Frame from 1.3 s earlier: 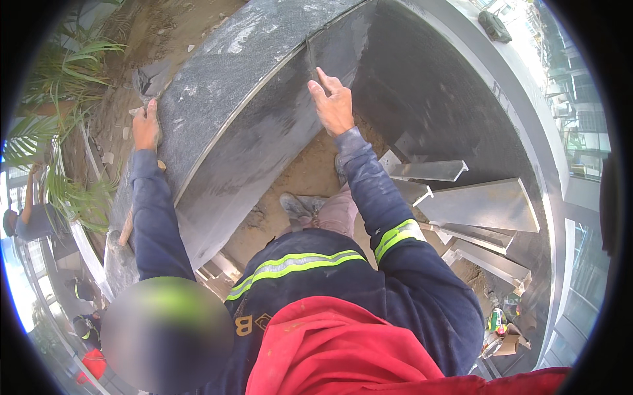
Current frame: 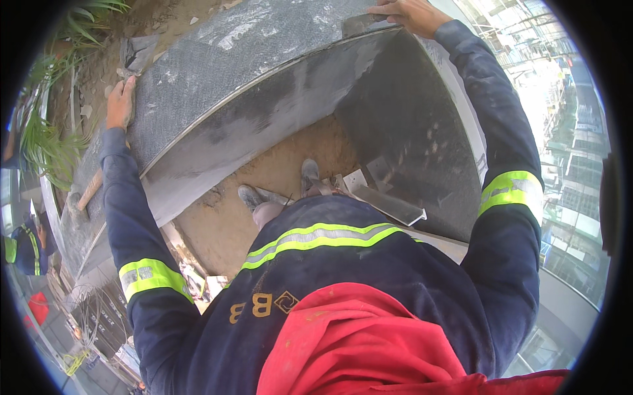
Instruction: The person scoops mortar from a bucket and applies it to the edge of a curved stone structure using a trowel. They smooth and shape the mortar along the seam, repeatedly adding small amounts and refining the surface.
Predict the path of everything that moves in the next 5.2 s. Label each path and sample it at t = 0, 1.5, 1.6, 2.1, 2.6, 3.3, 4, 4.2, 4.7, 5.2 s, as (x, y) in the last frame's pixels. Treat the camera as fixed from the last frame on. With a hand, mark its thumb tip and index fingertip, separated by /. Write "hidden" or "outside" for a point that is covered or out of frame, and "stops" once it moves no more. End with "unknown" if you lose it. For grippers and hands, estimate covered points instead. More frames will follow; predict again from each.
narrow putty knife: (368, 20) (364, 63) (356, 69) (372, 62) (378, 65) (408, 44) (308, 61) (276, 73) (351, 80) (321, 75)
left hand: (131, 76)/(128, 88) (123, 83)/(121, 84) (121, 84)/(119, 85) (122, 83)/(124, 87) (127, 80)/(128, 87) (131, 76)/(127, 91) (142, 68)/(138, 73) (139, 70)/(136, 76) (135, 74)/(131, 87) (130, 78)/(128, 90)
right hand: (384, 23)/(366, 13) (370, 71)/(374, 66) (360, 78)/(365, 71) (374, 68)/(382, 66) (377, 73)/(383, 73) (409, 57)/(412, 53) (317, 84)/(322, 77) (291, 95)/(296, 72) (348, 97)/(355, 85) (330, 86)/(336, 77)

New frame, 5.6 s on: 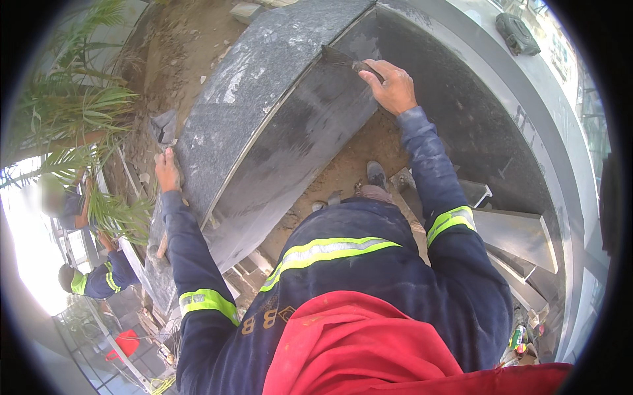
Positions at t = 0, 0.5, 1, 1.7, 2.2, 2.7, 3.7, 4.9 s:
narrow putty knife: (352, 64) (388, 61) (315, 72) (244, 147) (255, 182) (295, 69) (336, 64) (311, 95)
wide putty knife with dark mortar: (164, 141) (164, 143) (222, 146) (205, 159) (233, 138) (251, 143) (227, 169) (226, 132)
left hand: (168, 149)/(171, 158) (167, 149)/(172, 155) (212, 160)/(238, 155) (192, 176)/(228, 167) (222, 173)/(259, 163) (236, 160)/(279, 154) (215, 187)/(257, 169) (236, 153)/(229, 150)
right hand: (363, 74)/(367, 63) (392, 72)/(399, 69) (331, 86)/(321, 71) (260, 158)/(250, 131) (274, 174)/(269, 188) (287, 119)/(288, 94) (352, 81)/(349, 59) (333, 99)/(320, 100)

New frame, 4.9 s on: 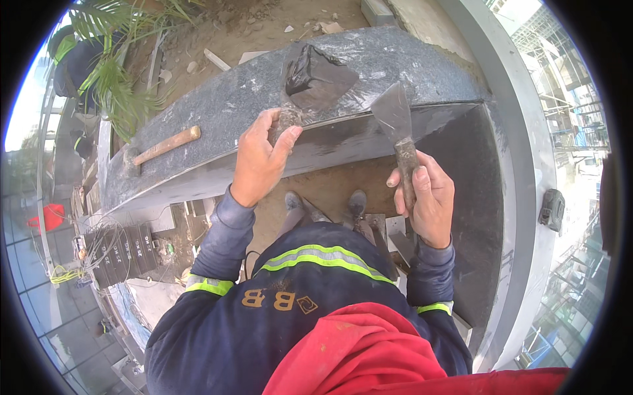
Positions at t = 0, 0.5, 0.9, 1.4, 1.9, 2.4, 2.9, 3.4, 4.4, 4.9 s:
narrow putty knife: (403, 141) (342, 134) (245, 138) (174, 171) (363, 174) (392, 139) (378, 133) (359, 145) (341, 132) (326, 159)
wide putty knife with dark mortar: (302, 102) (277, 115) (205, 157) (165, 170) (156, 91) (187, 74) (186, 75) (190, 73) stops
left hand: (299, 129)/(289, 117) (276, 154)/(260, 129) (198, 182)/(195, 157) (162, 189)/(164, 165) (159, 110)/(166, 103) (186, 84)/(185, 89) (187, 85)/(180, 91) (189, 83)/(181, 91) (191, 82)/(184, 88) (194, 83)/(191, 83)
right hand: (419, 164)/(403, 147) (351, 157)/(337, 146) (253, 163)/(256, 132) (191, 191)/(161, 172) (351, 202)/(368, 173) (386, 158)/(395, 142) (367, 148)/(383, 136) (356, 162)/(368, 149) (325, 145)/(348, 136) (323, 174)/(338, 162)

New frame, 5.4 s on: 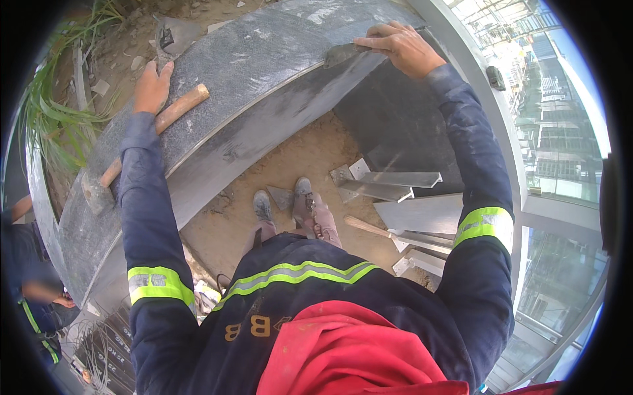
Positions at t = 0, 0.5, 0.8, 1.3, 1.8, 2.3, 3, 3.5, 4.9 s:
narrow putty knife: (356, 48) (386, 30) (412, 10) (388, 55) (357, 68) (325, 93) (361, 59) (356, 60) (395, 25)
wide putty knife with dark mortar: (166, 53) (144, 72) (144, 71) (134, 74) (150, 62) (153, 62) (136, 71) (140, 67) (143, 71)
left hand: (169, 62)/(157, 67) (148, 79)/(139, 85) (146, 80)/(137, 86) (139, 83)/(136, 89) (154, 70)/(146, 77) (157, 70)/(149, 75) (140, 82)/(133, 94) (144, 79)/(140, 89) (147, 82)/(140, 93)
right hand: (381, 48)/(359, 40) (403, 29)/(385, 23) (428, 19)/(416, 7) (388, 68)/(389, 59) (355, 85)/(361, 72) (334, 108)/(335, 92) (354, 66)/(365, 56) (352, 70)/(361, 57) (407, 26)/(396, 19)

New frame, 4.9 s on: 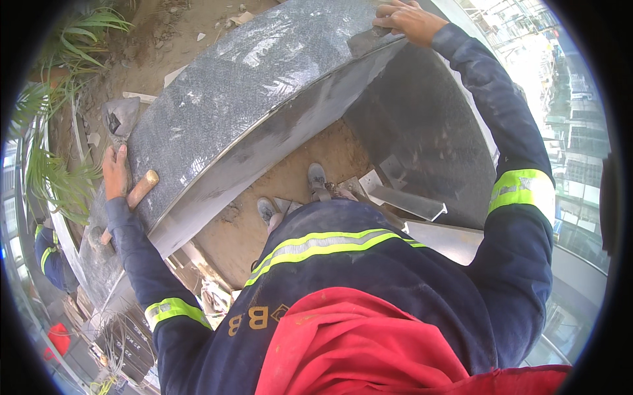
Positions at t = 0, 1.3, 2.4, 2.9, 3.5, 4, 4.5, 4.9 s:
narrow putty knife: (374, 36) (337, 106) (304, 132) (283, 174) (134, 251) (165, 280) (153, 356) (142, 362)
wide putty knife with dark mortar: (118, 135) (124, 131) (128, 126) (89, 158) (108, 251) (133, 261) (122, 336) (117, 345)
long strip of masking tape: (210, 166) (210, 166) (210, 166) (210, 166) (210, 166) (210, 166) (140, 197) (143, 193)
left hand: (122, 146)/(121, 154) (127, 141)/(125, 145) (132, 136)/(128, 136) (97, 178)/(114, 165) (118, 271)/(123, 246) (117, 311)/(116, 309) (102, 302)/(100, 299) (102, 304)/(101, 304)
right hand: (391, 35)/(376, 27) (336, 124)/(343, 108) (309, 154)/(311, 135) (283, 198)/(281, 166) (141, 268)/(139, 237) (172, 296)/(167, 259) (155, 353)/(152, 327) (148, 360)/(144, 340)

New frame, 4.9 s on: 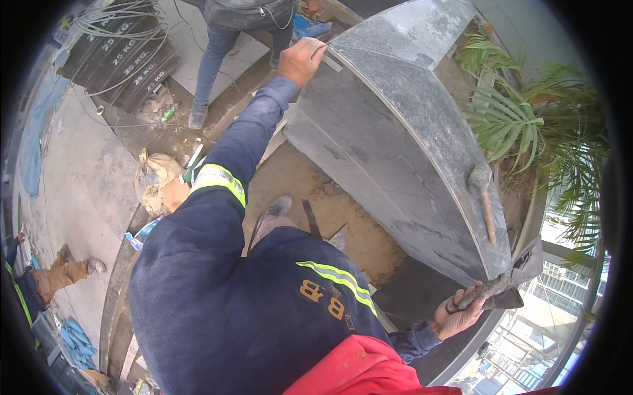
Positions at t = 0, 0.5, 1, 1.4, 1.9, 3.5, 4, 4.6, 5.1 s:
narrow putty knife: (494, 301) (489, 301) (485, 336) (459, 368) outside outside outside (421, 374) (450, 354)
wide putty knife with dark mortar: (508, 279) (502, 280) (500, 320) (471, 356) outside outside outside (420, 368) (456, 337)
long strip of masking tape: (423, 150) (422, 146) (426, 182) (412, 275) (402, 345) (345, 365) (217, 204) hidden hidden
left hand: (325, 49)/(322, 45) (334, 100)/(332, 95) (317, 268)/(322, 267) (294, 343)/(300, 345) (299, 389)/(304, 391) (370, 355)/(371, 348) (85, 289)/(85, 291) (149, 271)/(142, 261) (450, 345)/(449, 338)
right hand: (482, 298)/(486, 287) (476, 301)/(479, 289) (474, 334)/(482, 321) (450, 366)/(459, 358) outside outside outside (402, 379)/(410, 368) (445, 359)/(445, 349)

